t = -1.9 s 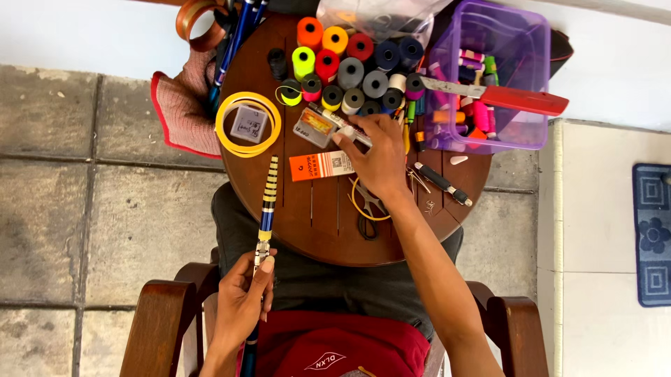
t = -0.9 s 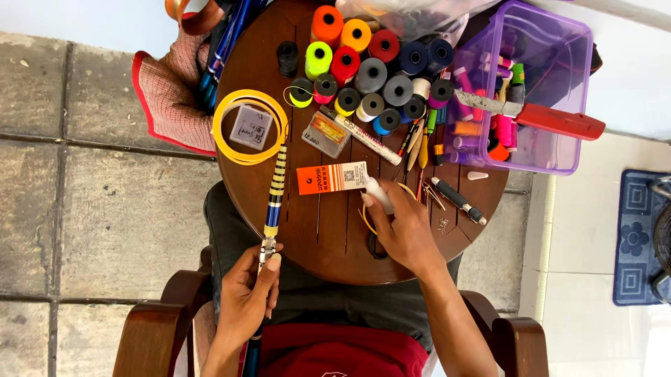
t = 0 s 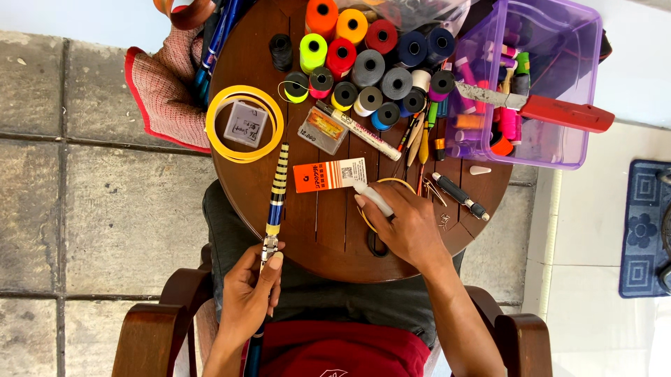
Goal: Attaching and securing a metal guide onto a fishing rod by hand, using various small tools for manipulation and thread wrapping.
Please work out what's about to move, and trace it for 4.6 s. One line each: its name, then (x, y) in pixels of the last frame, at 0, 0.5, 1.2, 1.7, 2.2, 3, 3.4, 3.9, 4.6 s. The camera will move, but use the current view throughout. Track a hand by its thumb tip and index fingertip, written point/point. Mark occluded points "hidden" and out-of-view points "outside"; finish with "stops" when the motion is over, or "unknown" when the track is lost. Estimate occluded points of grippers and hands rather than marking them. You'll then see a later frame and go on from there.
small white glue bottle: (374, 199) (373, 199) (373, 196) (375, 195) (375, 195) (376, 195) (377, 195) (394, 196) (331, 226)
right hand: (361, 201)/(366, 190) (359, 199)/(364, 189) (359, 198)/(364, 186) (360, 198)/(364, 182) (359, 198)/(364, 186) (361, 198)/(366, 182) (361, 198)/(365, 182) (386, 202)/(380, 198) (326, 234)/(328, 215)

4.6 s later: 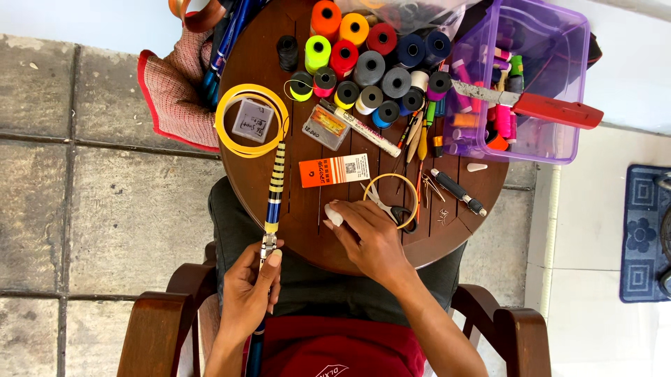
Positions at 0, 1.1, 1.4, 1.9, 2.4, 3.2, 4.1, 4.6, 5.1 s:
blue telescopic fishing rod with yellow bands: (267, 248) (260, 251) (253, 251) (255, 250) (268, 249) (285, 254) (298, 265) (303, 266) (325, 274)
small white glue bottle: (334, 214) (308, 120) (259, 64) stops
metal nail clipper: (432, 188) (432, 188) (432, 188) (432, 188) (432, 188) (432, 188) (446, 202) (442, 217) (388, 237)
left hand: (275, 255)/(285, 243) (267, 257)/(278, 245) (261, 258)/(272, 245) (262, 257)/(274, 245) (276, 256)/(286, 244) (293, 259)/(304, 252) (306, 270)/(315, 262) (311, 273)/(315, 259) (335, 282)/(336, 264)
right hand: (329, 223)/(331, 204) (308, 127)/(303, 121) (255, 73)/(258, 66) (252, 72)/(266, 69) (282, 94)/(301, 77) (432, 196)/(440, 185) (441, 201)/(445, 195) (448, 214)/(440, 209) (390, 236)/(378, 232)

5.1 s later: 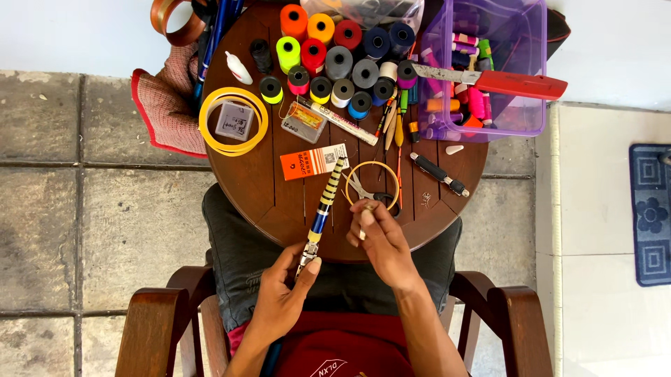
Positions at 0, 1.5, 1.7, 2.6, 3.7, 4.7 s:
blue telescopic fishing rod with yellow bands: (307, 258) (283, 297) (276, 295) (292, 292) (295, 283) (294, 284)
metal nail clipper: (366, 218) (357, 242) (356, 246) (460, 204) (449, 200) (449, 201)
left hand: (316, 264)/(319, 248) (286, 239)/(306, 233) (276, 238)/(296, 235) (296, 239)/(315, 237) (300, 230)/(317, 230) (297, 232)/(317, 230)
right hand: (366, 215)/(354, 213) (344, 254)/(341, 217) (351, 258)/(352, 214) (468, 205)/(461, 196) (443, 210)/(458, 200) (442, 211)/(456, 200)

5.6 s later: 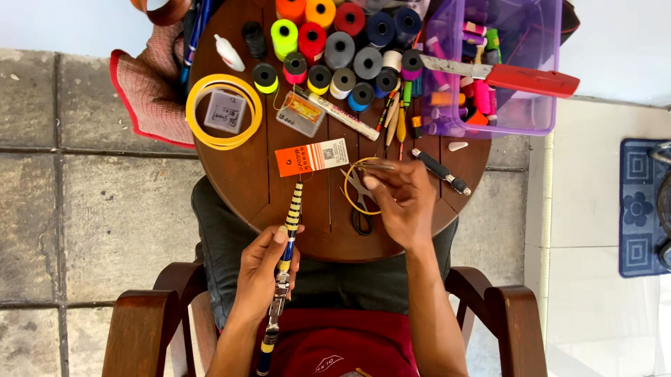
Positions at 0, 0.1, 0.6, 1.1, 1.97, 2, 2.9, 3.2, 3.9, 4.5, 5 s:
metal nail clipper: (375, 168) (360, 161) (349, 153) (348, 155) (348, 156) (348, 157) (336, 235) (335, 236) (326, 241) stops
tiny metal line guide: (354, 164) (341, 160) (331, 151) (330, 153) (330, 154) (330, 154) (312, 226) (311, 227) (304, 230) stops
left hand: (283, 233)/(304, 230) (280, 235)/(301, 232) (279, 235)/(300, 232) (279, 235)/(299, 233) (277, 235)/(301, 232) (277, 236)/(301, 232) (292, 234)/(313, 233) (293, 234)/(312, 237) (297, 238)/(315, 236) stops
right hand: (366, 181)/(383, 168) (351, 175)/(366, 161) (341, 167)/(354, 155) (340, 168)/(353, 156) (340, 172)/(354, 159) (341, 172)/(355, 160) (330, 252)/(347, 232) (331, 251)/(346, 232) (318, 251)/(335, 233) (317, 254)/(336, 240) (312, 252)/(328, 242)

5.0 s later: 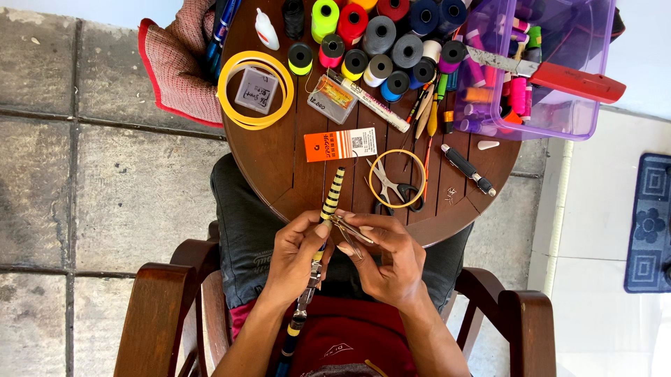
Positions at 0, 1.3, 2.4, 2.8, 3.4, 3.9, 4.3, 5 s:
blue telescopic fishing rod with yellow bands: (311, 283) (311, 283) (308, 279) (338, 206) (401, 164) (414, 166) (387, 162) (333, 287)
metal nail clipper: (351, 230) (348, 232) (382, 216) hidden hidden hidden hidden hidden
left hand: (326, 226)/(338, 222) (324, 226)/(336, 228) (308, 212)/(338, 213) (322, 110)/(361, 111) outside/(407, 2) outside outside (370, 207)/(385, 179)
right hand: (339, 239)/(359, 230) (339, 241)/(354, 234) (374, 230)/(385, 202) (359, 249)/(354, 235) (442, 278)/(384, 240) (487, 301)/(391, 242) (401, 283)/(361, 242) (421, 193)/(398, 178)

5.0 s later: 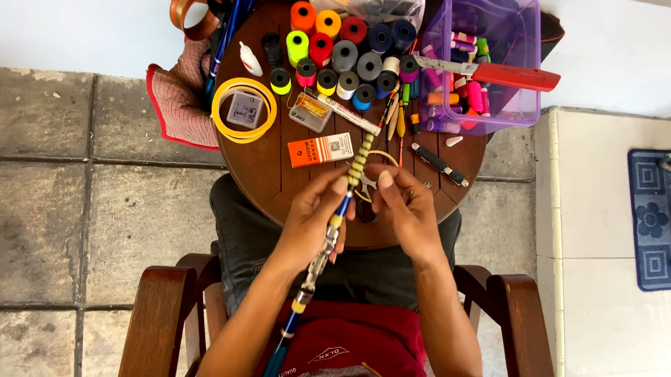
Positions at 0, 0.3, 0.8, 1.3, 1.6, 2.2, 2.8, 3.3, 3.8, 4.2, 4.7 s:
blue telescopic fishing rod with yellow bands: (317, 266) (320, 286) (323, 298) (328, 296) (329, 295) (293, 283) (290, 276) stops
metal nail clipper: hidden hidden hidden hidden hidden (461, 196) (456, 192) (449, 192) stops
left hand: (339, 186)/(354, 167) (341, 223)/(357, 207) (342, 247)/(357, 239) (336, 229)/(357, 249) (356, 235)/(364, 226) (309, 213)/(322, 208) (302, 216)/(315, 213) stops
right hand: (387, 177)/(369, 168) (363, 197)/(352, 205) (367, 214)/(355, 219) (369, 213)/(353, 221) (373, 202)/(361, 215) (464, 189)/(460, 188) (452, 197)/(473, 180) (443, 198)/(462, 194) (441, 197)/(457, 193) stops

